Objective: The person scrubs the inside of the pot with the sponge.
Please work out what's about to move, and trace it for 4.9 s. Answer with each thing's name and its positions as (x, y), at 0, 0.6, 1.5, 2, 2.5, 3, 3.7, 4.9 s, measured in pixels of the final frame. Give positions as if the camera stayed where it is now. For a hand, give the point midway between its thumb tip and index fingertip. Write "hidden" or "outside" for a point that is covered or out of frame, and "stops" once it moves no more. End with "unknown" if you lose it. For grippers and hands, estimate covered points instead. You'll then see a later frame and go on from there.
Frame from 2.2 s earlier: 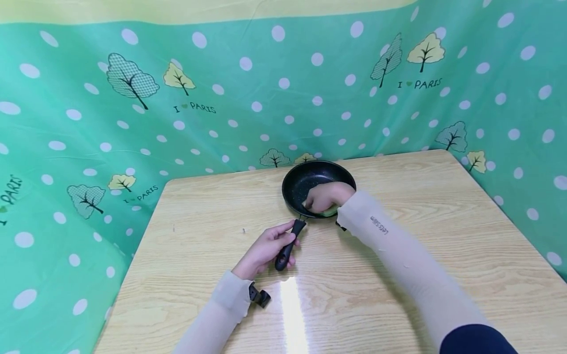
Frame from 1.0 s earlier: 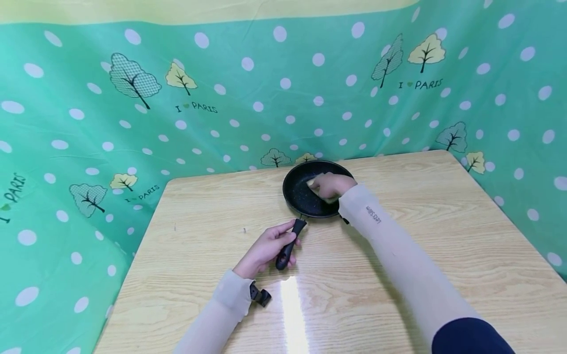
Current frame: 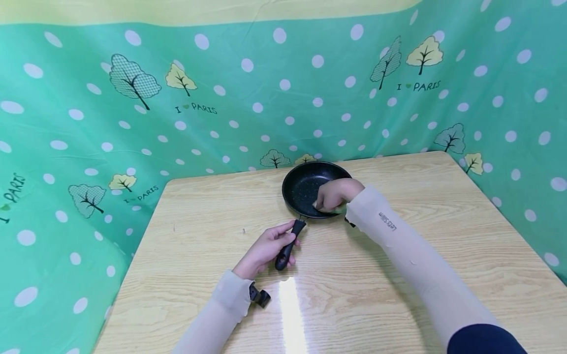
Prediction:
yellow-green sponge: (325, 206) (324, 210) (300, 186) (305, 180) (317, 181) (320, 185) (310, 194) (303, 181)
right hand: (323, 213) (303, 210) (294, 195) (301, 189) (314, 189) (317, 194) (304, 204) (295, 190)

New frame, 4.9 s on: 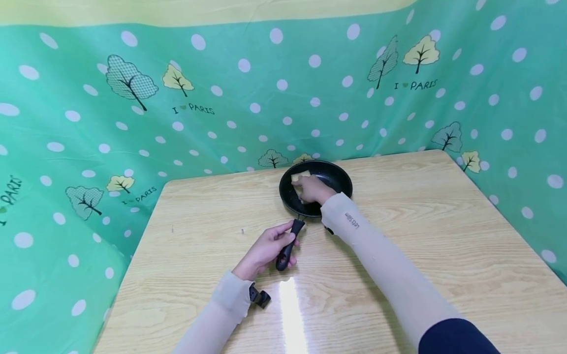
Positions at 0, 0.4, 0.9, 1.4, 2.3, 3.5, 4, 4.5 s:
yellow-green sponge: (301, 181) (310, 178) (320, 182) (318, 190) (297, 191) (310, 177) (321, 181) (319, 190)
right hand: (293, 189) (304, 186) (315, 190) (312, 198) (289, 200) (303, 184) (314, 188) (311, 198)

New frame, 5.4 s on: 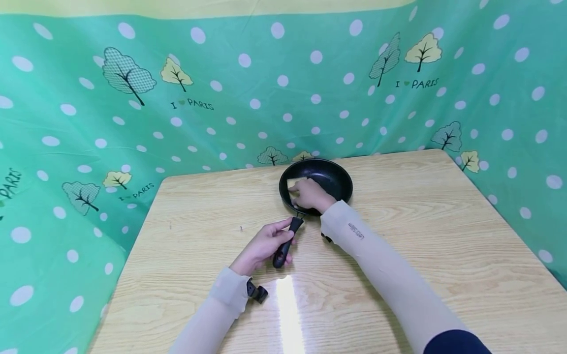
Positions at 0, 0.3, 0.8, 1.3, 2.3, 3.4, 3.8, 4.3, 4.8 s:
yellow-green sponge: (296, 187) (297, 182) (308, 175) (319, 179) (306, 190) (300, 178) (309, 175) (322, 181) (311, 192)
right hand: (287, 194) (287, 190) (298, 184) (312, 188) (297, 201) (289, 187) (300, 184) (314, 190) (304, 199)

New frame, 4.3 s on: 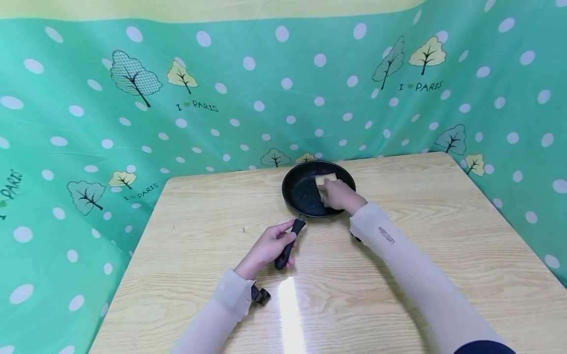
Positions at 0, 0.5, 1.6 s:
yellow-green sponge: (325, 183) (314, 194) (378, 167)
right hand: (316, 192) (307, 201) (370, 171)

